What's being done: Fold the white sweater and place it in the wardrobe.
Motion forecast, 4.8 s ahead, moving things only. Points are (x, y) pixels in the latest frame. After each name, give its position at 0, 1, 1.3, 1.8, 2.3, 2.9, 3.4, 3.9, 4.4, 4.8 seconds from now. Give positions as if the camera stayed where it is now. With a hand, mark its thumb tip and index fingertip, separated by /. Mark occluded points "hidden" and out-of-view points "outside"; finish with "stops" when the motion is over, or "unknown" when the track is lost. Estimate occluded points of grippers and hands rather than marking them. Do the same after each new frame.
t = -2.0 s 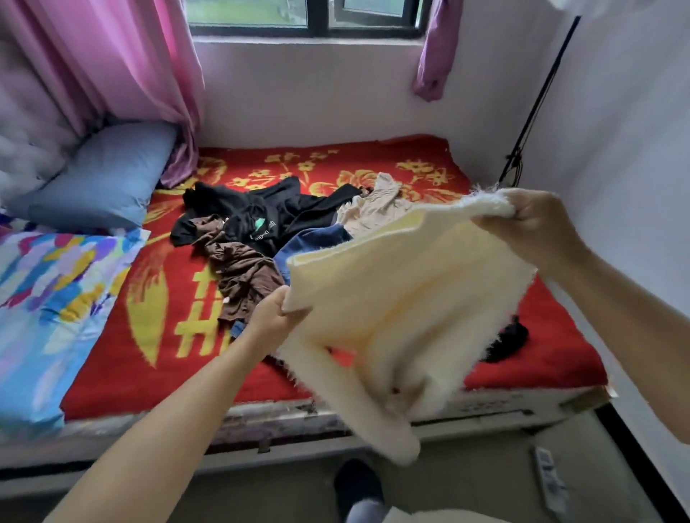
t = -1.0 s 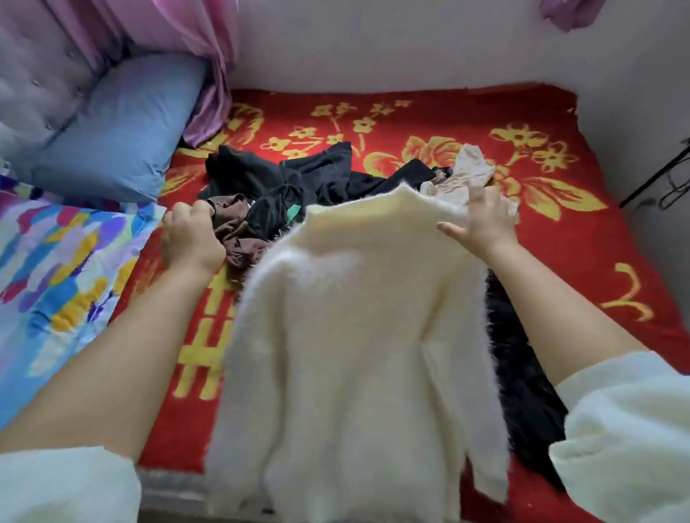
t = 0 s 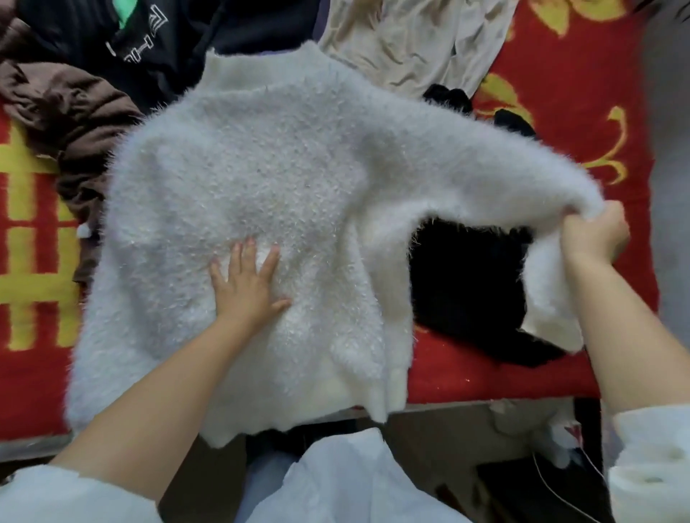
fuzzy white sweater: (270, 243) (267, 250) (270, 239) (272, 236) (270, 247) (214, 273) (262, 274) (291, 257) (302, 242) (300, 237)
left hand: (291, 294)/(272, 239) (195, 218)/(188, 171) (211, 214)/(220, 197) (205, 212)/(197, 194) (123, 361)/(65, 365) outside (255, 82)/(260, 63) (195, 229)/(180, 201) (210, 128)/(202, 131) (203, 128)/(178, 86)
right hand: (580, 210)/(596, 209) (376, 223)/(374, 175) (392, 188)/(379, 147) (373, 212)/(363, 171) (236, 281)/(226, 251) (231, 286)/(227, 253) (396, 252)/(406, 227) (393, 236)/(418, 242) (399, 208)/(401, 204) (396, 193)/(407, 186)

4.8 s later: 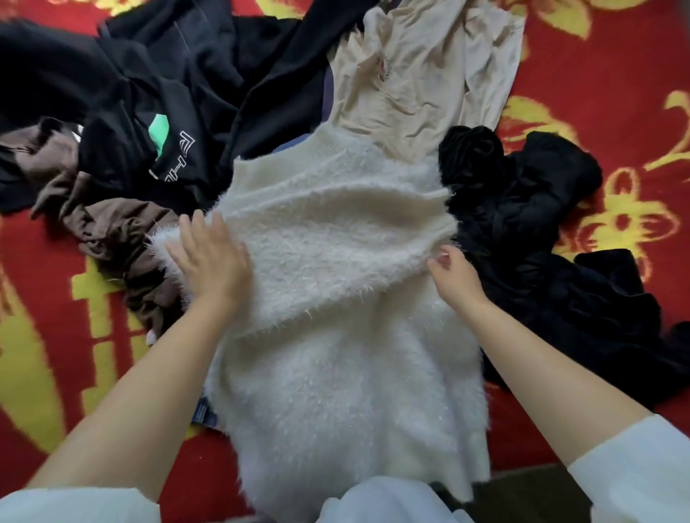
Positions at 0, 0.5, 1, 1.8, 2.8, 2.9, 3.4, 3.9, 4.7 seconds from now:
fuzzy white sweater: (340, 324) (338, 312) (335, 319) outside (335, 329) (324, 322) (330, 319) (328, 324) (325, 309)
left hand: (234, 242)/(208, 211) (296, 403)/(244, 382) (292, 512)/(274, 498) outside (205, 290)/(138, 265) (256, 313)/(211, 269) (317, 322)/(302, 287) (318, 244)/(305, 247) (319, 276)/(309, 259)
right hand: (429, 258)/(439, 245) (456, 413)/(472, 380) (483, 450)/(485, 456) outside (462, 234)/(449, 234) (461, 266)/(465, 263) (504, 316)/(509, 325) (462, 271)/(468, 272) (446, 293)/(447, 296)

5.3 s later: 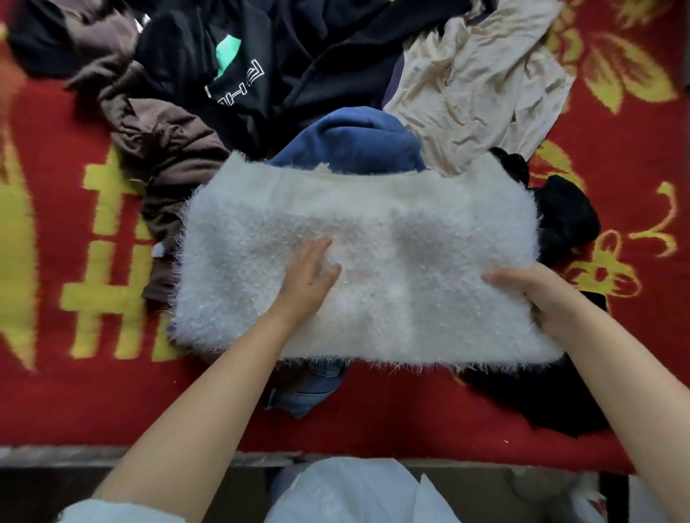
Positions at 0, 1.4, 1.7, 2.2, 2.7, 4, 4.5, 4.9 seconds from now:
fuzzy white sweater: (364, 270) (233, 260) (247, 262) (271, 365) (310, 366) hidden hidden hidden
left hand: (338, 259)/(327, 234) (179, 295)/(194, 263) (200, 299)/(205, 265) (232, 421)/(249, 397) (274, 408)/(262, 363) unknown
right hand: (480, 287)/(464, 267) (242, 251)/(282, 205) (283, 253)/(303, 245) (320, 368)/(321, 349) (344, 343)/(352, 306) unknown

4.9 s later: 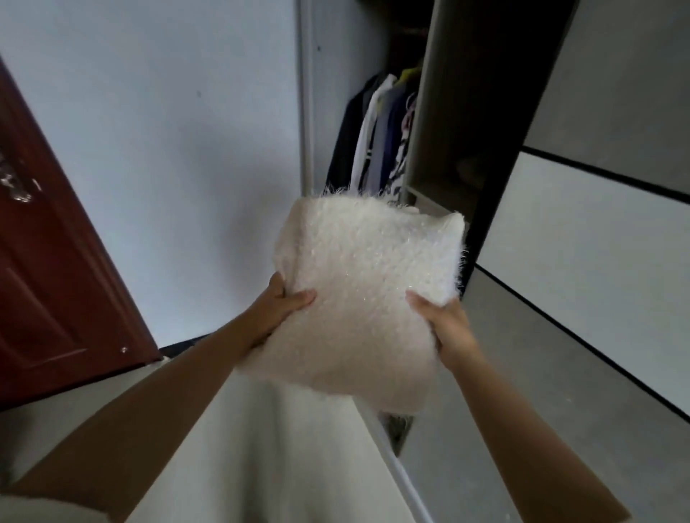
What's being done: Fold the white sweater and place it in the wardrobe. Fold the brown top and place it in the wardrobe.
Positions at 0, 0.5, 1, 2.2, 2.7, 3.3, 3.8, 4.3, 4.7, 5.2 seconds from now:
fuzzy white sweater: (361, 300) (378, 176) (460, 136) (511, 140) (506, 138) (491, 142) (491, 142) hidden hidden hidden
left hand: (323, 292)/(304, 272) (355, 162)/(351, 154) (446, 114)/(442, 114) (511, 139)/(519, 134) (493, 139)/(502, 134) (428, 163)/(438, 161) (436, 266)/(450, 271) unknown
right hand: (399, 301)/(410, 279) (409, 164)/(423, 173) (507, 122)/(515, 130) (515, 135)/(535, 137) (506, 156)/(523, 144) (459, 176)/(477, 168) (447, 312)/(474, 309) unknown

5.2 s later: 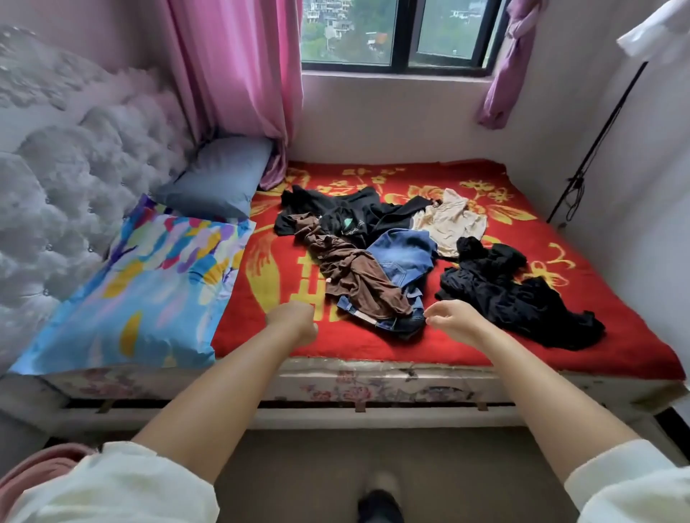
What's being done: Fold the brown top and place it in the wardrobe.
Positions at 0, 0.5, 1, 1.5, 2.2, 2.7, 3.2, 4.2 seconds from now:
brown long-sleeved top: (354, 275) (354, 275) (354, 275) (344, 267) (357, 293) (353, 288) (336, 266) (351, 209)
left hand: (313, 319)/(305, 324) (296, 252)/(292, 257) (295, 287)/(287, 279) (299, 300)/(283, 297) (321, 293)/(325, 294) (315, 295)/(313, 289) (306, 276)/(296, 270) (308, 200)/(302, 208)
right hand: (430, 320)/(421, 319) (374, 247)/(367, 252) (343, 272)/(342, 262) (332, 269)/(332, 272) (360, 301)/(367, 310) (350, 314)/(350, 306) (358, 273)/(360, 267) (401, 206)/(412, 205)

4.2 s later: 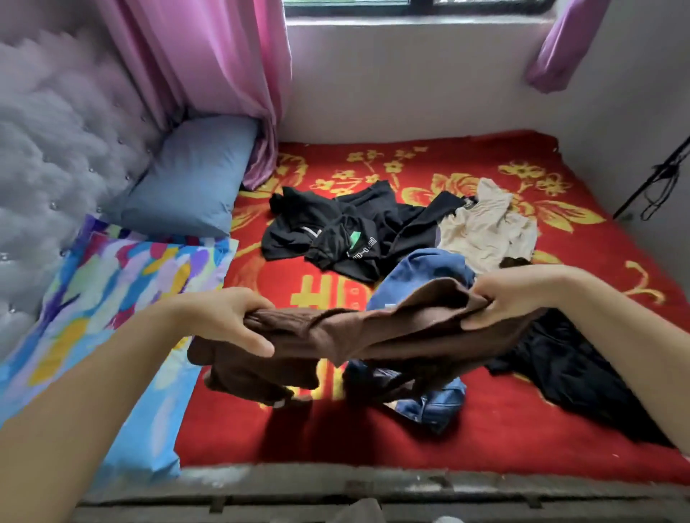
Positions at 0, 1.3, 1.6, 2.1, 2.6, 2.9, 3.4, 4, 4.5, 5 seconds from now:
brown long-sleeved top: (361, 340) (269, 400) (275, 404) (278, 389) (281, 406) (279, 398) (273, 393) (269, 385) (274, 382) (277, 391)
left hand: (272, 360)/(267, 346) (182, 350)/(175, 348) (207, 341)/(202, 341) (207, 323)/(214, 316) (226, 325)/(218, 323) (273, 353)/(270, 338) (299, 380)/(291, 355) (285, 399)/(284, 381) (227, 406)/(224, 403) (263, 395)/(266, 391)
right hand: (456, 332)/(480, 334) (312, 315)/(319, 312) (297, 317)/(298, 323) (306, 293)/(299, 289) (307, 304)/(311, 296) (335, 349)/(348, 343) (378, 386)/(381, 390) (387, 409)/(379, 399) (301, 391)/(288, 378) (317, 375)/(327, 354)

